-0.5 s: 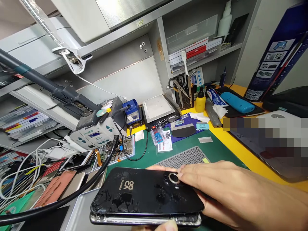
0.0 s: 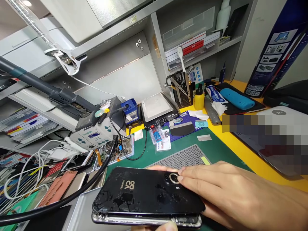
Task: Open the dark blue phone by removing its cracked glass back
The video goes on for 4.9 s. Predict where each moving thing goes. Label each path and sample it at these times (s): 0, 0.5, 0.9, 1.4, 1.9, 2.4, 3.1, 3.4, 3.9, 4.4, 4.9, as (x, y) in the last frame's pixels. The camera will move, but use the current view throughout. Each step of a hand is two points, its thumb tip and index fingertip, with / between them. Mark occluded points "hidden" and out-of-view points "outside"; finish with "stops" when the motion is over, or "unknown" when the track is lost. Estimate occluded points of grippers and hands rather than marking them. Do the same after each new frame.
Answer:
dark blue phone body: hidden (150, 195) (150, 189) (150, 189) (150, 188) (150, 188) (150, 189) (151, 188) (150, 190) (148, 196) (151, 191)
cracked glass back cover: (148, 191) (148, 179) (148, 172) (149, 172) (148, 172) (149, 171) (150, 171) (150, 170) (150, 173) (150, 177) (149, 171)

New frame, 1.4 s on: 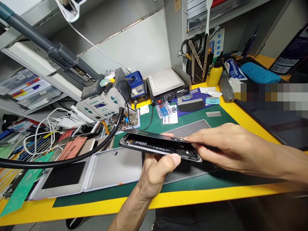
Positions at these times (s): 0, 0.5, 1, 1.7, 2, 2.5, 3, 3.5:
left hand: (175, 156)/(170, 138) (176, 156)/(170, 137) (176, 154)/(172, 138) (178, 157)/(173, 137) (177, 157)/(169, 136) (180, 156)/(176, 130) (190, 162)/(185, 140) (190, 167)/(187, 143)
right hand: (199, 147)/(185, 148) (199, 146)/(183, 145) (200, 144)/(182, 144) (200, 142)/(178, 139) (202, 142)/(178, 138) unknown

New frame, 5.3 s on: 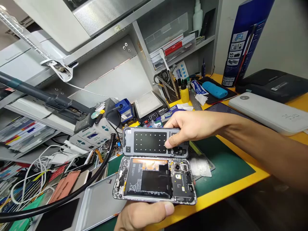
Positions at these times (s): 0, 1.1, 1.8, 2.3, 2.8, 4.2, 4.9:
dark blue phone body: hidden (133, 184) (128, 230) (150, 198) (155, 184) (142, 194) (142, 194)
cracked glass back cover: (155, 142) (135, 146) (131, 163) (139, 177) (146, 171) (112, 192) (107, 194)
clear plastic prying sheet: (200, 167) (200, 167) (200, 167) (200, 167) (200, 167) (200, 167) (192, 168)
right hand: (168, 149)/(169, 150) (157, 126)/(157, 136) (140, 144)/(141, 147) (139, 146)/(141, 146) (136, 145)/(139, 145) (130, 132)/(132, 144) (193, 167)/(196, 160)

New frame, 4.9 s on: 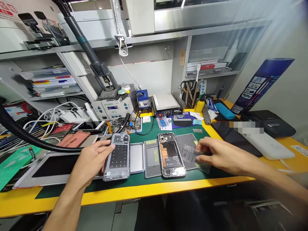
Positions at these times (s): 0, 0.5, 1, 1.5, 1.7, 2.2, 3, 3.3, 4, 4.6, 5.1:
dark blue phone body: (171, 155) (171, 155) (171, 155) (171, 155) (171, 155) (171, 155) (171, 155) (171, 155) (171, 155) (171, 155) (180, 150)
cracked glass back cover: (118, 157) (117, 152) (130, 155) (135, 178) (134, 181) (133, 198) (161, 183) (150, 173) (101, 130) (105, 140) (103, 142)
clear plastic prying sheet: (195, 158) (210, 149) (210, 149) (210, 149) (210, 149) (210, 149) (210, 149) (210, 149) (210, 149) (210, 149) (212, 147)
left hand: (118, 144)/(113, 142) (120, 140)/(116, 137) (123, 142)/(120, 146) (126, 160)/(128, 169) (124, 164)/(126, 171) (119, 149)/(121, 156) (74, 160)/(64, 175) unknown
right hand: (198, 156)/(200, 154) (218, 136)/(217, 139) unknown

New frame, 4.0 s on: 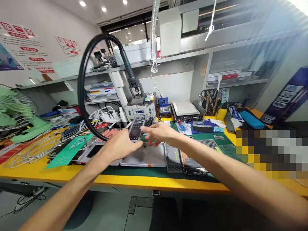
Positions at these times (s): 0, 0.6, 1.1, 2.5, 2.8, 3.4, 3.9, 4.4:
dark blue phone body: (192, 162) (192, 162) (191, 152) (188, 133) (191, 131) (195, 138) (200, 153) (195, 157)
cracked glass back cover: (137, 127) (134, 137) stops
clear plastic prying sheet: (230, 152) (230, 152) (236, 154) hidden (212, 128) stops
left hand: (143, 142)/(134, 143) (145, 144)/(128, 141) (211, 165)/(190, 151) (199, 142)/(182, 129) (204, 142)/(176, 128) (189, 138)/(191, 136) (181, 153)/(175, 127) (176, 166)/(180, 141)
right hand: (144, 127)/(146, 134) (236, 149)/(232, 151) (240, 163)/(232, 148) (208, 142)/(195, 131) (203, 149)/(193, 136) (209, 155)/(197, 145) (223, 161)/(203, 152) (211, 151)/(197, 151)

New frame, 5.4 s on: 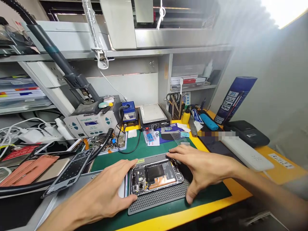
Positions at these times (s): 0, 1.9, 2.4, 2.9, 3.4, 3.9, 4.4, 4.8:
dark blue phone body: (156, 176) hidden hidden hidden (157, 173) (159, 172) (162, 172) (164, 170)
green and silver precision screwdriver: hidden hidden hidden hidden (179, 102) (193, 139) (194, 133) (191, 137)

